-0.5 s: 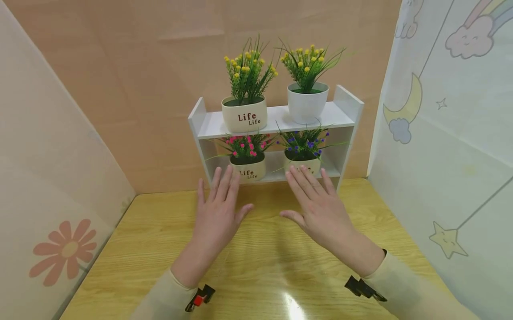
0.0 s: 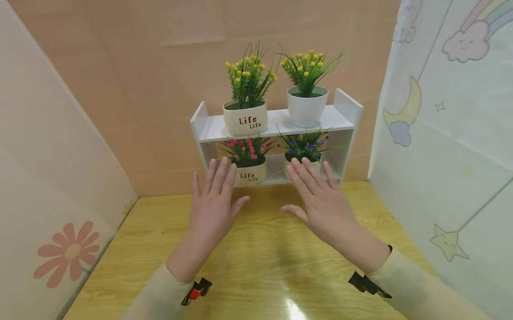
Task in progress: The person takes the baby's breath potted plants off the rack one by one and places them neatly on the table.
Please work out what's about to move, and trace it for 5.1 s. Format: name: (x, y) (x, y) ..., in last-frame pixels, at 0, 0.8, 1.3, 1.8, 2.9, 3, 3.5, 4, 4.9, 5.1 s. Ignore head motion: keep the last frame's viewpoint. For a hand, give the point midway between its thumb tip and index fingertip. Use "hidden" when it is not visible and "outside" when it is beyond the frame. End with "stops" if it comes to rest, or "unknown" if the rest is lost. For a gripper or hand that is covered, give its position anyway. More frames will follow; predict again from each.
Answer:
left hand: (244, 182) (237, 165) (233, 153) (229, 145) stops

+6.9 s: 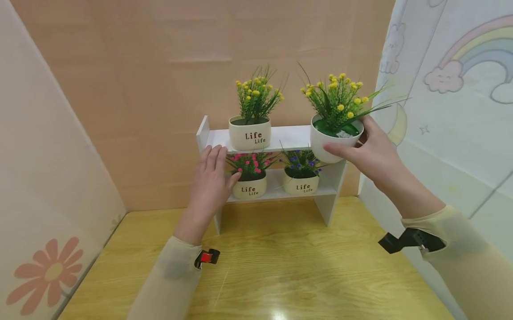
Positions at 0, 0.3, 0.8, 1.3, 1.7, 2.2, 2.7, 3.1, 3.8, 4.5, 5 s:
yellow flowers in round white pot: (337, 124) (342, 140) (355, 166) (363, 177) (368, 187) (372, 198) (372, 204) (370, 209) (360, 217) (359, 226) (359, 229)
right hand: (341, 126) (344, 144) (361, 170) (368, 182) (373, 192) (376, 203) (375, 211) (376, 216) (369, 223) (372, 232) (373, 234)

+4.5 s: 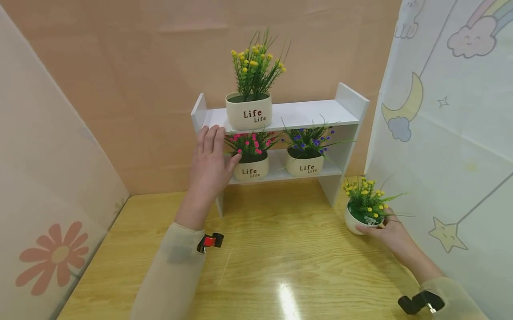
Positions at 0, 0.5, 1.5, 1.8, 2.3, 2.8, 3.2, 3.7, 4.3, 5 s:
yellow flowers in round white pot: (366, 210) (366, 213) (366, 214) (366, 214) (366, 221) stops
right hand: (379, 216) (380, 218) (375, 219) (376, 218) (385, 214) (396, 208) (405, 200) (408, 189) (403, 177) (378, 160)

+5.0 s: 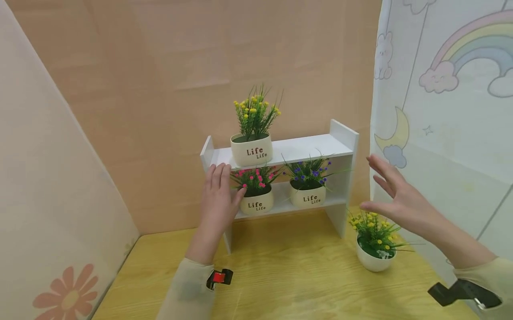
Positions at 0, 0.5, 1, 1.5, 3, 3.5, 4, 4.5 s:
right hand: (372, 181) (348, 167) (325, 154) (302, 145) (268, 137) (263, 141) (257, 142) (257, 145)

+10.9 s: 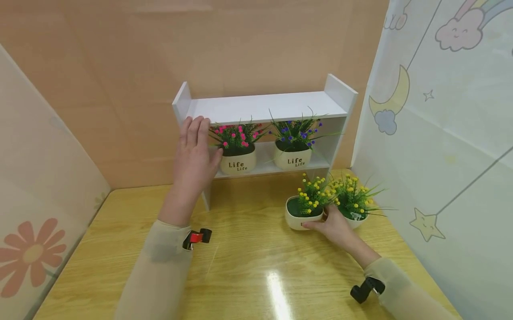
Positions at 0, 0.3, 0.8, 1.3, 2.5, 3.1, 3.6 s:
right hand: (314, 212) (315, 212) (315, 216) (316, 216) (316, 217) (319, 220) (328, 228)

